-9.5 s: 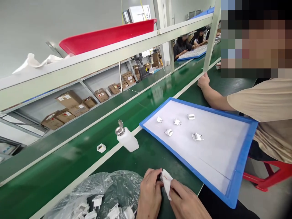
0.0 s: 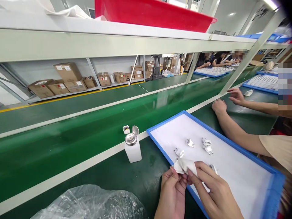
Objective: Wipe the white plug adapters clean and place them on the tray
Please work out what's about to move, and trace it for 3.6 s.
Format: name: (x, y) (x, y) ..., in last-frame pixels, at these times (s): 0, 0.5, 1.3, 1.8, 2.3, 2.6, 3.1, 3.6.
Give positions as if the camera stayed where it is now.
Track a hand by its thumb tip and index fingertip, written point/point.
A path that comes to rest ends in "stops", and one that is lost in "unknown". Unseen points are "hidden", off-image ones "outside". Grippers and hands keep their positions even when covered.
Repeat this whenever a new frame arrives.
white cleaning cloth: (188, 165) (194, 167) (200, 170) (194, 171) (195, 174) (194, 177) stops
white plug adapter: (178, 167) (180, 165) (184, 168) (184, 173) (184, 174) (183, 173) stops
left hand: (176, 167)/(179, 171) (183, 168)/(184, 161) (188, 172)/(180, 156) (192, 175)/(188, 162) (192, 175)/(190, 163) (190, 174)/(188, 163) (192, 175)/(188, 163) (189, 174)/(188, 166)
right hand: (190, 175)/(188, 182) (195, 175)/(197, 188) (200, 177)/(202, 190) (191, 182)/(191, 195) (192, 182)/(195, 200) (191, 188)/(196, 208) (191, 189)/(193, 206) (193, 188)/(196, 207)

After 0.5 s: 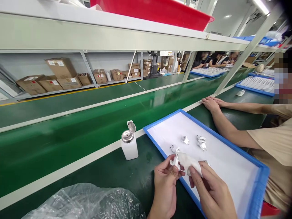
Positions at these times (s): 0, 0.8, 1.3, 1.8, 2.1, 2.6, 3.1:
white cleaning cloth: (189, 163) (194, 166) (188, 166) (190, 169) (189, 172) stops
white plug adapter: (175, 161) (180, 164) (180, 168) (180, 170) (178, 168) stops
left hand: (178, 163)/(179, 157) (184, 167)/(176, 153) (187, 170)/(184, 158) (187, 170)/(185, 159) (185, 169)/(183, 159) (187, 170)/(184, 159) (184, 169)/(183, 161)
right hand: (190, 171)/(192, 183) (194, 172)/(196, 184) (186, 177)/(185, 190) (187, 177)/(190, 194) (186, 183)/(190, 202) (186, 184)/(187, 200) (187, 182)/(191, 200)

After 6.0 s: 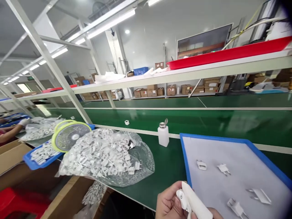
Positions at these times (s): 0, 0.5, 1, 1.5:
white cleaning cloth: hidden hidden outside (178, 192)
white plug adapter: hidden outside (151, 201) (161, 185)

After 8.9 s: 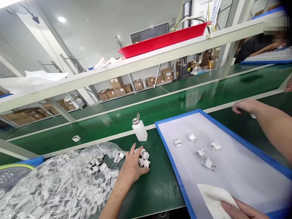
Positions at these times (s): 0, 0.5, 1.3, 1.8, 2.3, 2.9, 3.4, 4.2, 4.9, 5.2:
white cleaning cloth: hidden (166, 179) (162, 175) (164, 177) (176, 157) (178, 148) (174, 143) (174, 144) stops
white plug adapter: hidden (155, 175) (153, 176) (143, 177) (143, 183) stops
white dispenser bottle with metal cap: (140, 130) (140, 130) (140, 130) (140, 130) (139, 131) (152, 134) (151, 137) (150, 136) stops
left hand: (146, 170)/(143, 148) (154, 177)/(155, 171) (150, 189)/(151, 174) (147, 189)/(143, 169) (144, 135)/(132, 125) (153, 143)/(153, 127) (151, 144)/(156, 127) (146, 143)/(155, 127) stops

